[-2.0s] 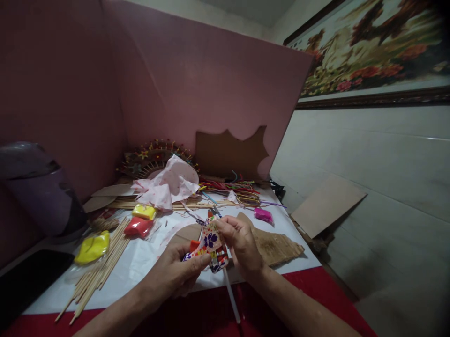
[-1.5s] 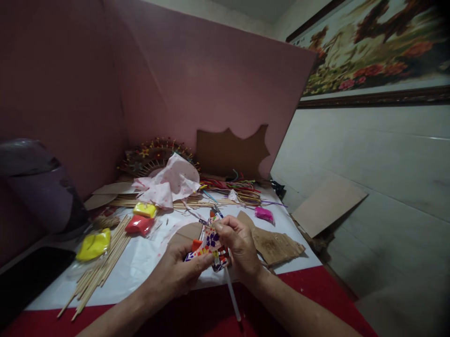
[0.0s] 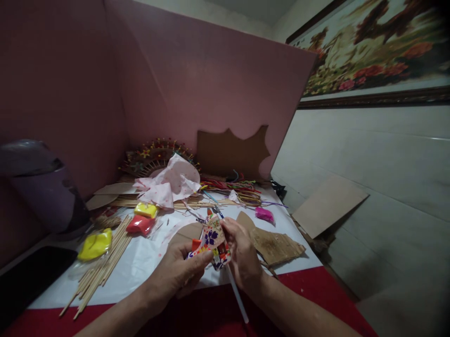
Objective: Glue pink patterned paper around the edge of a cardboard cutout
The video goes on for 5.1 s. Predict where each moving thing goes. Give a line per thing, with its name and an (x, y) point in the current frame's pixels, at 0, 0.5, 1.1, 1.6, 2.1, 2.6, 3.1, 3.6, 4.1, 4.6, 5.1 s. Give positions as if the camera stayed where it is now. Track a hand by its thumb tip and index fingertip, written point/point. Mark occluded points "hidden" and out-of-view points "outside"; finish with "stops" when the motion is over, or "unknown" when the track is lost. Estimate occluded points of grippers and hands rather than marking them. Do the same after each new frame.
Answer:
left hand: (214, 250)/(207, 269) (218, 252)/(208, 269) (219, 253)/(214, 266) (218, 250)/(217, 262) (218, 254)/(217, 264) (217, 252)/(215, 262) (218, 249)/(212, 267) (218, 258)/(218, 268) stops
right hand: (222, 220)/(222, 230) (218, 222)/(222, 235) (216, 225)/(221, 237) (211, 228)/(215, 232) (209, 228)/(216, 234) (207, 232)/(212, 233) (218, 224)/(217, 234) (218, 223)/(222, 238) (216, 224)/(220, 236) stops

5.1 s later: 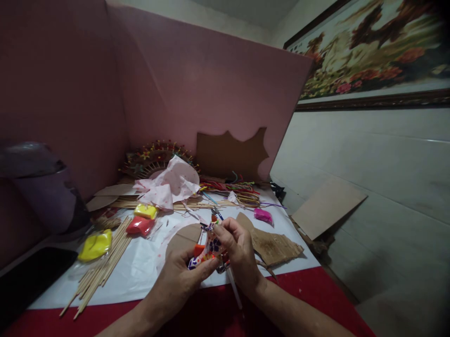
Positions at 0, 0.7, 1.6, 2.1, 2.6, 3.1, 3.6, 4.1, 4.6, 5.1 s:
floral-patterned hot glue gun: (212, 247) (210, 241) (190, 221) (189, 220) (190, 221) (194, 227) (200, 230) stops
left hand: (217, 257)/(214, 268) (216, 250)/(218, 256) (195, 227)/(188, 246) (195, 225)/(188, 244) (196, 228)/(192, 244) (199, 232)/(200, 244) (206, 235)/(208, 244) (205, 237)/(207, 244) (206, 235)/(208, 245) (208, 237)/(210, 243)
right hand: (217, 223)/(218, 236) (233, 223)/(227, 224) (189, 327)/(193, 335) unknown

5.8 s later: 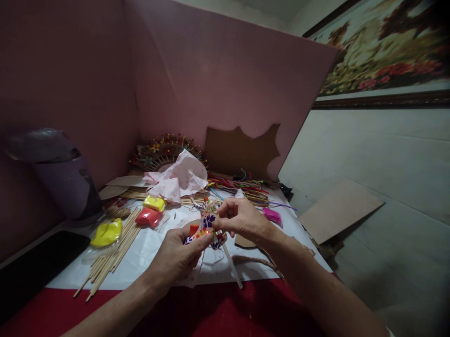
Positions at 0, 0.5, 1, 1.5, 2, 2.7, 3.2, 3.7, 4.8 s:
left hand: (214, 231)/(213, 240) (216, 232)/(215, 241) (217, 234)/(213, 249) (217, 235)/(213, 249) (213, 231)/(209, 250) (217, 236)/(211, 256) (216, 238)/(206, 263) (208, 235)/(209, 261) (211, 232)/(207, 253)
right hand: (211, 225)/(219, 220) (213, 228)/(216, 226) (219, 226)/(218, 224) (218, 228)/(221, 224) (216, 211)/(224, 224) (221, 225)/(225, 230) (216, 226)/(227, 230) (222, 216)/(229, 231) (214, 206)/(215, 238)

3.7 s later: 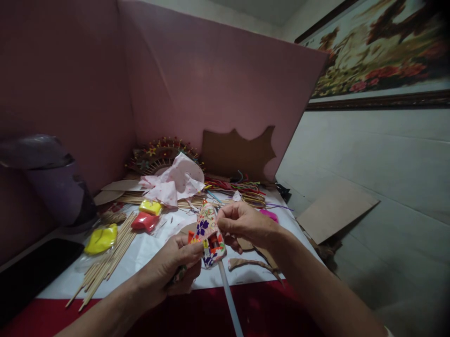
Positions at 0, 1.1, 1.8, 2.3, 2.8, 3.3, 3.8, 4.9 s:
floral-patterned hot glue gun: (206, 233) (204, 229) (204, 231) (210, 236) (203, 227) (203, 233) (200, 232) (177, 230)
left hand: (203, 239)/(205, 265) (207, 235)/(203, 256) (210, 238)/(201, 259) (212, 244)/(201, 269) (203, 232)/(195, 257) (203, 241)/(202, 263) (194, 237)/(196, 264) (171, 233)/(186, 258)
right hand: (216, 219)/(225, 234) (209, 209)/(211, 241) (205, 217)/(212, 240) (213, 224)/(218, 246) (216, 216)/(218, 226) (212, 220)/(211, 237) (211, 222)/(217, 241) (206, 209)/(204, 224)

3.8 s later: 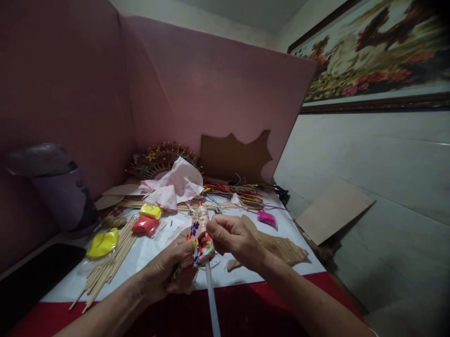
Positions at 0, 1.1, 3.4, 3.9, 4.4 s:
floral-patterned hot glue gun: (200, 234) (178, 232) hidden hidden (184, 242)
left hand: (194, 239)/(196, 265) (172, 235)/(186, 259) unknown
right hand: (209, 223)/(216, 242) (204, 211)/(202, 226) (191, 245)/(190, 266) (194, 236)/(199, 251) (208, 219)/(210, 234)

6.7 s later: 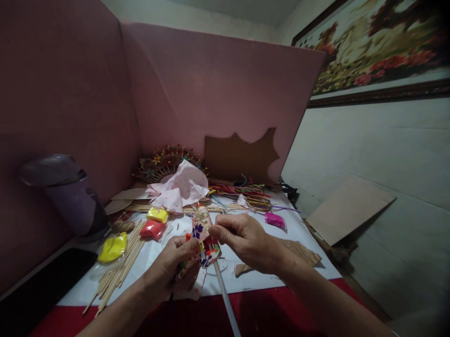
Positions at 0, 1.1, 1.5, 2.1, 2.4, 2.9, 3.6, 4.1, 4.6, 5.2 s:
left hand: (197, 237)/(197, 266) (213, 248)/(212, 249) (211, 244)/(210, 255) (212, 243)/(208, 260) (210, 243)/(210, 256) (210, 242)/(212, 252) (210, 242)/(214, 250) (211, 243)/(213, 252) (210, 242)/(210, 253) (208, 238)/(204, 253)
right hand: (210, 227)/(227, 245) (204, 230)/(223, 232) (213, 225)/(218, 235) (210, 230)/(216, 239) (213, 232)/(216, 234) (213, 233)/(216, 234) (214, 231)/(216, 234) (212, 231)/(216, 235) (212, 230)/(214, 234) (205, 230)/(212, 228)

